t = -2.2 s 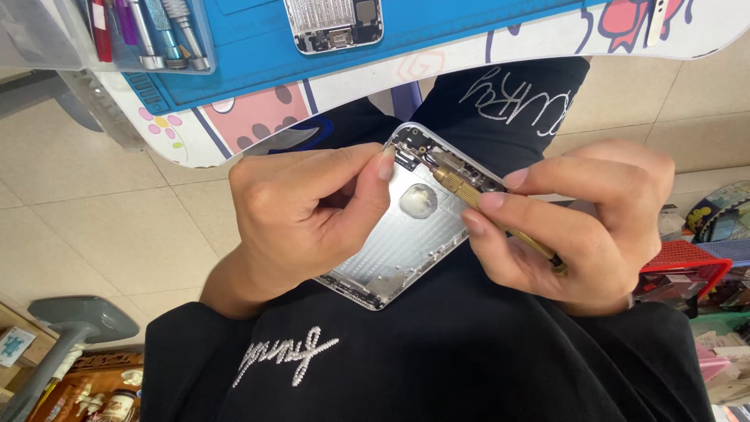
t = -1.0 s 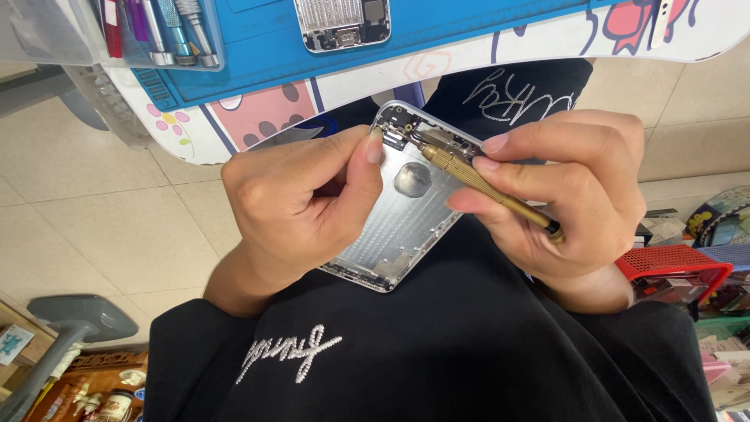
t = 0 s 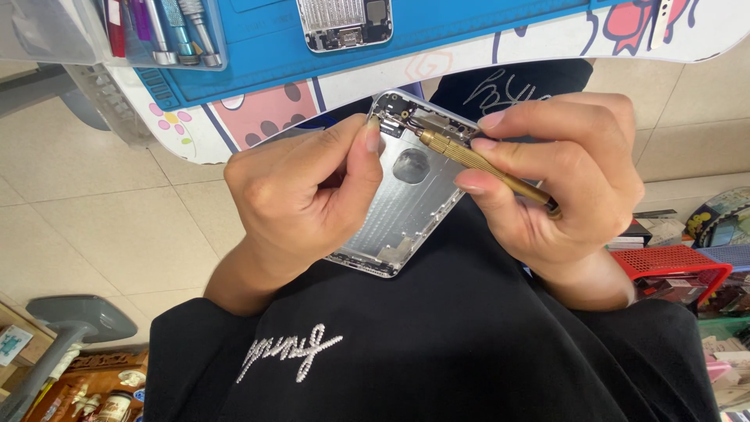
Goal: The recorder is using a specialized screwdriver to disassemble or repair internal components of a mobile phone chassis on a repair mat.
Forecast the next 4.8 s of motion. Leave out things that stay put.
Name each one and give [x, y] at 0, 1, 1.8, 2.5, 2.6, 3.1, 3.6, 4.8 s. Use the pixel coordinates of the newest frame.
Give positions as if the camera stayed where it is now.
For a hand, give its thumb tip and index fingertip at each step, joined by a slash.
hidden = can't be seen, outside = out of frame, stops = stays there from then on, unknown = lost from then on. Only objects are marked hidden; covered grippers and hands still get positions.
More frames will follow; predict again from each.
silver phone back housing: [398, 185] [411, 196] [435, 218] [437, 222] [437, 222] [432, 211] [432, 206] [422, 217]
gold precision screwdriver: [478, 165] [555, 109] [518, 121] [523, 134] [523, 134] [521, 127] [521, 124] [505, 134]
left hand: [373, 122]/[376, 121] [387, 138]/[395, 150] [402, 182]/[425, 124] [402, 183]/[418, 126] [401, 182]/[417, 123] [400, 172]/[425, 111] [400, 170]/[424, 112] [417, 175]/[416, 178]
right hand: [443, 176]/[487, 146] [580, 164]/[580, 123] [538, 167]/[529, 149] [541, 184]/[535, 165] [541, 185]/[534, 163] [534, 163]/[526, 152] [537, 162]/[528, 150] [518, 178]/[512, 160]

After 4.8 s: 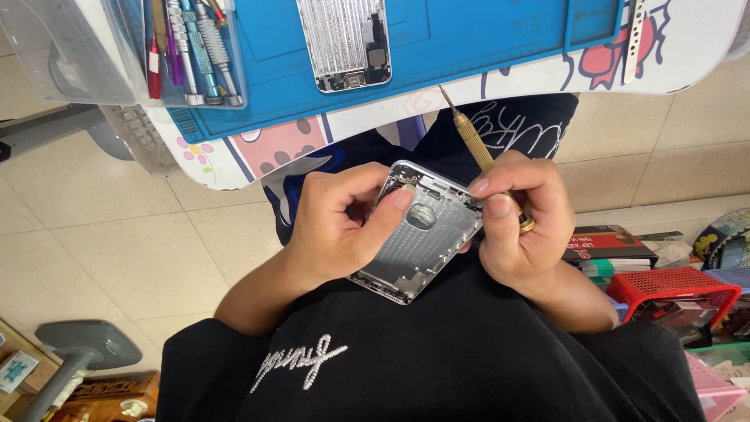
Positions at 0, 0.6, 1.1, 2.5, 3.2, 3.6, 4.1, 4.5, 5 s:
silver phone back housing: [412, 234] [410, 233] [408, 229] [411, 222] [397, 181] [393, 187] [403, 223] [405, 245] [402, 249]
gold precision screwdriver: [484, 159] [481, 160] [491, 147] [489, 113] hidden hidden [467, 201] [455, 235] [469, 221]
left hand: [407, 196]/[407, 199] [408, 195]/[387, 224] [408, 195]/[382, 216] [417, 193]/[404, 200] [392, 144]/[358, 176] [388, 150]/[358, 181] [409, 188]/[397, 197] [414, 206]/[397, 215] [409, 213]/[390, 225]
right hand: [497, 198]/[492, 182] [492, 201]/[487, 185] [484, 193]/[491, 176] [461, 170]/[486, 138] outside unknown

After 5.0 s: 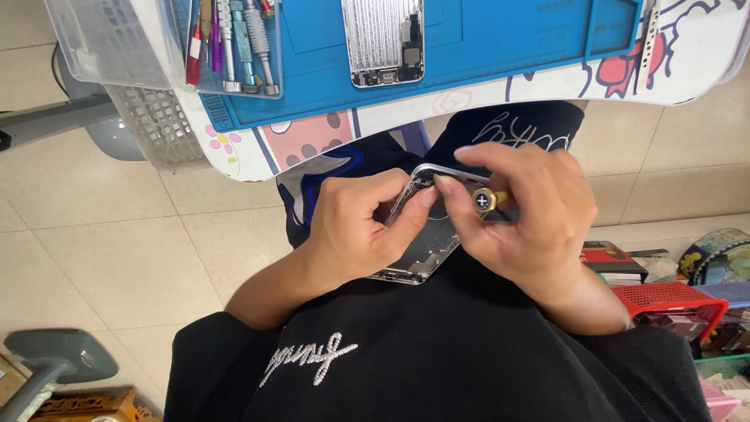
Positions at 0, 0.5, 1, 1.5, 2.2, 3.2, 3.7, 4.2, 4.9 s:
silver phone back housing: [424, 230] [424, 233] [423, 231] [425, 230] [424, 230] [423, 153] [427, 135] [428, 131] [428, 127]
gold precision screwdriver: [492, 200] [501, 183] [501, 177] [502, 180] [497, 179] outside outside outside outside
left hand: [430, 195]/[410, 209] [427, 203]/[406, 219] [424, 188]/[403, 217] [425, 189]/[404, 219] [423, 186]/[434, 175] [401, 105]/[409, 124] [401, 94]/[414, 99] [404, 93]/[416, 97] [405, 89]/[413, 95]
right hand: [441, 176]/[463, 164] [442, 180]/[453, 164] [450, 182]/[450, 165] [440, 180]/[452, 167] [438, 178]/[450, 164] outside outside outside outside

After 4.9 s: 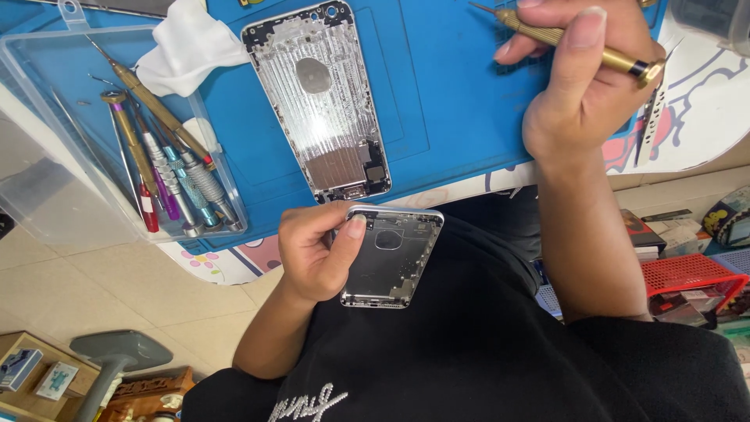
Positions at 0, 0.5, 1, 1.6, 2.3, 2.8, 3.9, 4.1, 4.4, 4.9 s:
silver phone back housing: [387, 257] [384, 250] [382, 247] [378, 250] [376, 248] [377, 247] [404, 367] [406, 421] outside outside
gold precision screwdriver: [565, 41] [562, 40] [553, 44] [550, 85] [510, 122] [512, 125] [532, 414] outside outside outside
left hand: [359, 220]/[370, 214] [360, 212]/[368, 206] [359, 207]/[367, 203] [356, 206]/[351, 227] [356, 202]/[349, 228] [358, 203]/[341, 232] [394, 330]/[403, 318] [404, 371]/[412, 355] [414, 398]/[424, 381] [419, 402]/[427, 380]
right hand: [597, 20]/[541, 13] [581, 24]/[526, 24] [560, 27]/[515, 45] [528, 71]/[526, 68] [483, 108]/[480, 113] [484, 113]/[483, 122] [486, 393]/[504, 371] outside/[478, 411] outside outside

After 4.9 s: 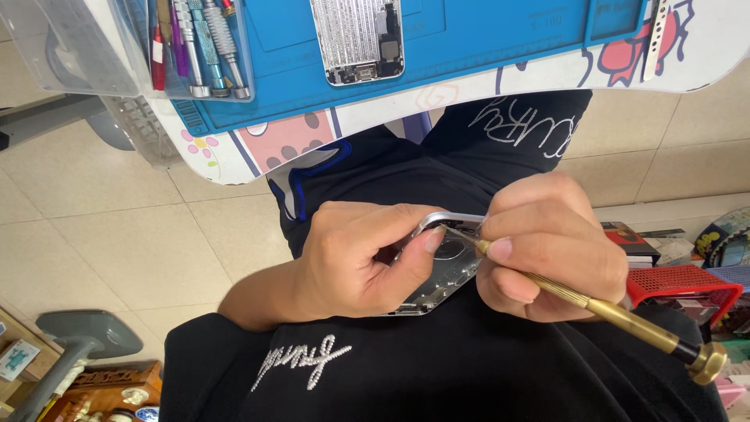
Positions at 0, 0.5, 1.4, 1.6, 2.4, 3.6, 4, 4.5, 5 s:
silver phone back housing: [436, 266] [434, 270] [401, 271] [406, 269] [402, 246] [409, 257] [409, 262] [406, 263] [412, 262]
gold precision screwdriver: [572, 295] [559, 304] [512, 310] [520, 311] [492, 255] [454, 239] [444, 254] [602, 295] [524, 284]
left hand: [440, 231]/[448, 216] [438, 233]/[451, 216] [429, 229]/[443, 213] [427, 228]/[438, 212] [415, 196]/[413, 213] [412, 205]/[414, 214] [411, 216]/[409, 225] [406, 220]/[401, 231] [418, 223]/[425, 213]
right hand: [493, 282]/[502, 242] [471, 269]/[492, 245] [438, 280]/[464, 246] [446, 263]/[472, 256] [434, 237]/[480, 209] [469, 266]/[457, 206] [453, 279]/[449, 251] [534, 310]/[541, 257] [541, 342]/[520, 263]

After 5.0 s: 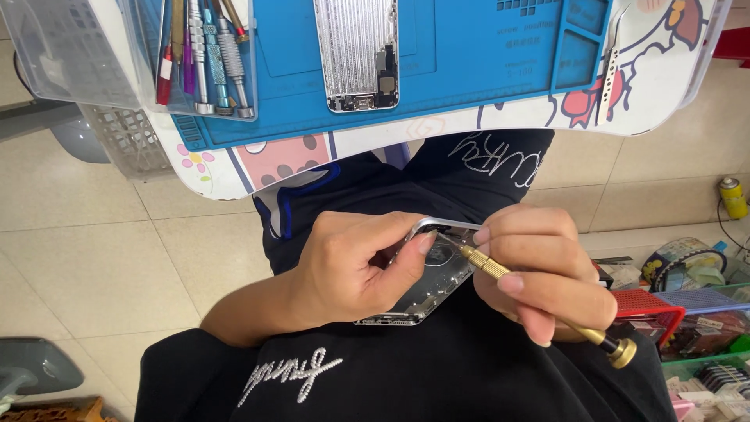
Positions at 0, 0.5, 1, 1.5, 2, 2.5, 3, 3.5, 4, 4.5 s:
silver phone back housing: [424, 273] [423, 269] [415, 257] [413, 259] [416, 262] [424, 267] [423, 269] [422, 275] stops
gold precision screwdriver: [527, 293] [508, 290] [469, 255] [454, 254] [512, 312] [521, 285] [506, 297] [515, 298] [516, 298] [509, 301]
left hand: [429, 237]/[434, 229] [428, 227]/[429, 226] [422, 217]/[411, 229] [421, 218]/[412, 229] [421, 224]/[416, 229] [430, 232]/[430, 225] [429, 233]/[435, 220] [428, 240]/[441, 220] [431, 241]/[444, 220] [428, 238]/[434, 232]
right hand: [545, 344]/[523, 275] [510, 349]/[514, 287] [464, 284]/[481, 261] [466, 285]/[469, 245] [451, 303]/[472, 269] [509, 324]/[497, 260] [478, 339]/[492, 275] [503, 346]/[495, 272] [500, 346]/[488, 269] [493, 350]/[481, 272]

